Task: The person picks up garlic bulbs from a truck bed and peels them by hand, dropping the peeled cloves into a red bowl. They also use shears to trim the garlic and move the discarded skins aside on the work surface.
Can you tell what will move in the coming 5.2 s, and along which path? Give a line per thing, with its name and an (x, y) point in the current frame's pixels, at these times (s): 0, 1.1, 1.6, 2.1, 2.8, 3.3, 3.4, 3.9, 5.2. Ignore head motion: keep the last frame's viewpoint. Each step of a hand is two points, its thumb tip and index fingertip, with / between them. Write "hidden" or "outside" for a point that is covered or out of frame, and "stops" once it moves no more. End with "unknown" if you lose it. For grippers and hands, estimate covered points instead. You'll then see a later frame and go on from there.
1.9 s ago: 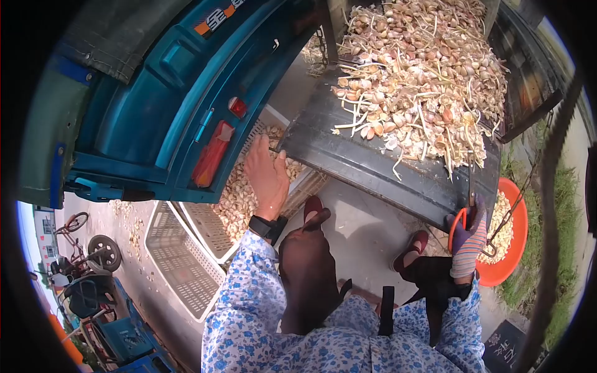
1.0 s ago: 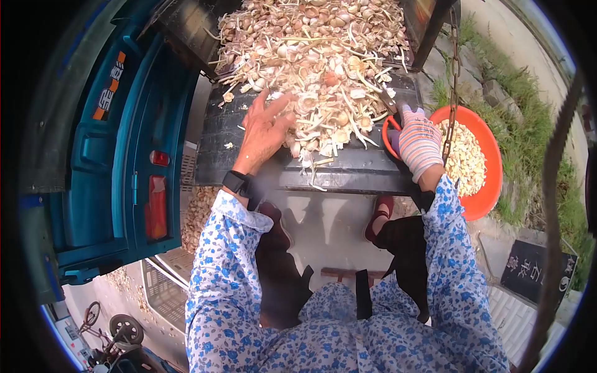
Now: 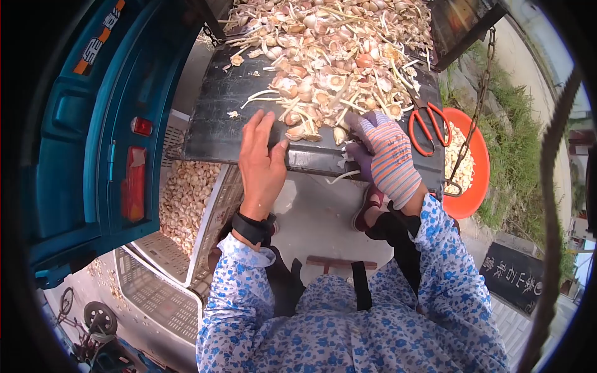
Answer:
pale garlic clove: hidden (356, 111) (340, 119) (515, 144) hidden hidden hidden hidden hidden
tan garlic clove: hidden hidden hidden hidden (316, 130) (310, 124) (308, 122) (301, 115) (338, 122)
left hand: (280, 139)/(279, 116) (293, 117)/(293, 108) (331, 126)/(333, 117) (302, 131)/(306, 121) (310, 131)/(312, 108) (300, 119)/(300, 109) (303, 121)/(303, 111) (298, 121)/(300, 111) (330, 125)/(332, 122)
right hand: (353, 147)/(349, 130) (356, 115)/(350, 101) (348, 124)/(342, 108) (512, 145)/(520, 134) (323, 135)/(320, 117) (366, 103)/(362, 71) (383, 98)/(387, 69) (313, 129)/(315, 116) (340, 131)/(339, 116)

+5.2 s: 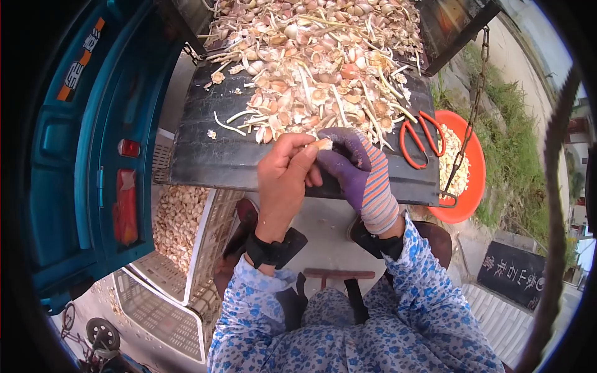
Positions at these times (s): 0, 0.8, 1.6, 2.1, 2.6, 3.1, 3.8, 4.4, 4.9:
tan garlic clove: (322, 145) (451, 146) hidden hidden hidden hidden hidden hidden hidden
white garlic clove: hidden hidden hidden hidden hidden (332, 143) (350, 144) (405, 153) hidden
left hand: (313, 148)/(315, 144) (308, 141)/(305, 123) (337, 166)/(351, 148) (328, 188)/(338, 182) (326, 168)/(339, 155) (320, 157)/(324, 146) (329, 152)/(338, 141) (383, 165)/(391, 144) (363, 148)/(383, 132)
right hand: (323, 155)/(322, 137) (466, 146)/(459, 131) (368, 195)/(370, 177) (392, 175)/(394, 167) (369, 149)/(368, 137) (372, 148)/(369, 139) (373, 163)/(368, 149) (395, 153)/(388, 146) (492, 154)/(502, 136)

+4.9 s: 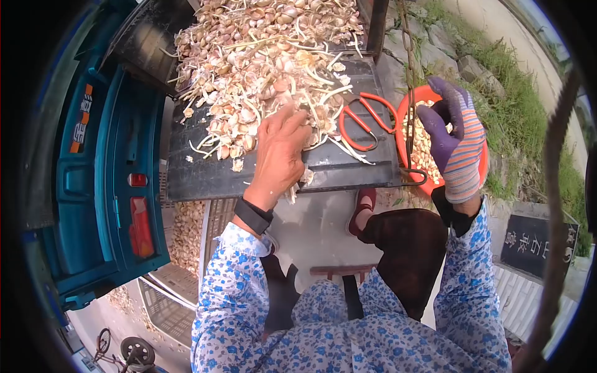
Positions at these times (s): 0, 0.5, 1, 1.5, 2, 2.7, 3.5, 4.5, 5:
papery garlic clove: hidden hidden (268, 153) (276, 158) (282, 152) (283, 181) hidden hidden hidden
pinkish garlic clove: hidden hidden hidden hidden hidden hidden (233, 147) (254, 213) (265, 229)
left hand: (294, 144)/(309, 125) (274, 177)/(275, 164) (261, 153)/(272, 150) (267, 157)/(272, 151) (285, 159)/(280, 149) (271, 190)/(275, 184) (224, 152)/(224, 147) (266, 215)/(261, 209) (272, 233)/(267, 227)
right hand: (424, 111)/(433, 86) (325, 147)/(326, 132) (280, 167)/(275, 160) (286, 155)/(281, 137) (287, 148)/(285, 138) (283, 182)/(285, 170) (253, 152)/(248, 142) (256, 213)/(258, 194) (265, 200)/(267, 202)

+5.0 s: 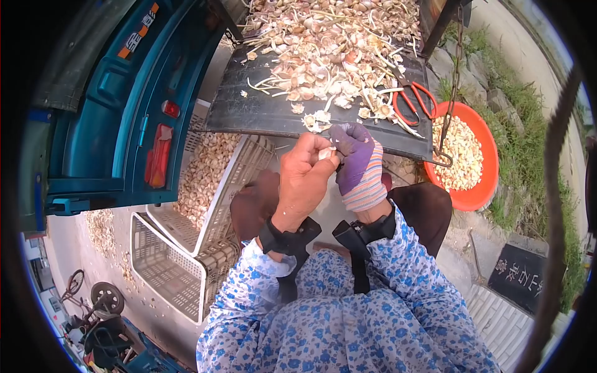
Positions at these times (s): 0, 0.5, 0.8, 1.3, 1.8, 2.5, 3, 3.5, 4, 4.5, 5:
red-handled shears: (409, 94) (409, 94) (409, 94) (409, 94) (409, 94) (409, 94) (401, 90) (414, 79) stops
small garlic bulb: hidden hidden hidden hidden hidden hidden hidden hidden (338, 96) (322, 94) (302, 103)
left hand: (334, 157)/(332, 151) (198, 148)/(195, 146) (288, 96)/(292, 91) (314, 107)/(313, 98) (310, 110)/(312, 100) (240, 123)/(235, 108) (319, 109)/(330, 95) (327, 121)/(327, 115) (327, 107)/(327, 100) (318, 105)/(318, 99) (294, 86)/(308, 86)
right hand: (335, 128)/(332, 133) (308, 99)/(308, 86) (310, 92)/(308, 86) (321, 101)/(318, 88) (326, 107)/(325, 80) (361, 120)/(358, 99) (379, 112)/(372, 100) (353, 95)/(349, 83) (353, 93)/(353, 86) (337, 105)/(336, 93) (321, 83)/(318, 69)

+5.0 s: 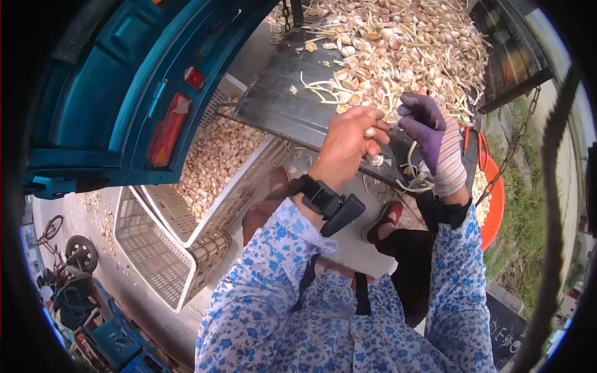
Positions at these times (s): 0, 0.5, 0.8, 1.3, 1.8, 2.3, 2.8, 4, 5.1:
small garlic bulb: (370, 132) (358, 138) (359, 129) hidden hidden hidden hidden hidden (392, 301)
small garlic bulb: hidden hidden hidden hidden (389, 115) (376, 110) (369, 110) (421, 282) (406, 290)
left hand: (371, 111)/(383, 116) (363, 125)/(369, 118) (372, 131)/(373, 124) (355, 131)/(356, 127) (371, 123)/(366, 115) (370, 121)/(369, 115) (367, 110)/(368, 107) (419, 272)/(416, 274) (399, 282)/(413, 276)
right hand: (404, 123)/(403, 102) (389, 135)/(394, 114) (404, 135)/(401, 110) (381, 134)/(379, 111) (401, 120)/(404, 98) (377, 131)/(387, 109) (370, 121)/(373, 109) (421, 293)/(425, 270) (374, 290)/(378, 273)

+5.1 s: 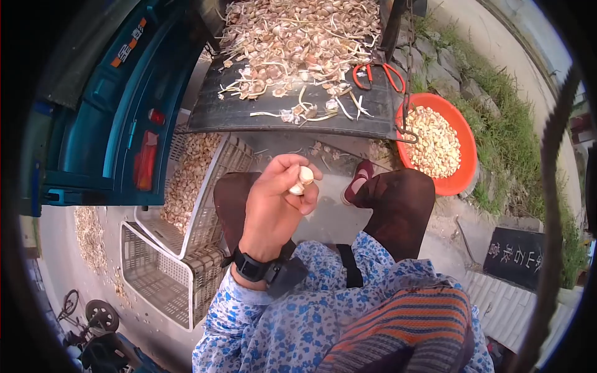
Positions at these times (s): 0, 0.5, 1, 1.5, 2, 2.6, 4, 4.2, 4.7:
small garlic bulb: (297, 188) (283, 176) (180, 160) hidden hidden hidden hidden hidden hidden
small garlic bulb: (305, 174) (290, 167) (180, 153) hidden hidden hidden hidden hidden hidden
garlic piece with dry skin: hidden hidden hidden (319, 86) (317, 107) (309, 118) hidden hidden hidden
left hand: (290, 166)/(304, 160) (266, 150)/(292, 153) (174, 154)/(179, 156) (296, 86)/(299, 82) (311, 107)/(315, 110) (305, 123)/(310, 127) (268, 111)/(260, 87) (266, 108)/(264, 95) (276, 88)/(275, 84)
right hand: (299, 202)/(298, 185) (306, 179)/(302, 158) (333, 73)/(335, 65) (318, 86)/(319, 74) (323, 117)/(321, 94) (314, 133)/(312, 109) (309, 87)/(300, 77) (293, 74)/(290, 63) (299, 79)/(301, 68)

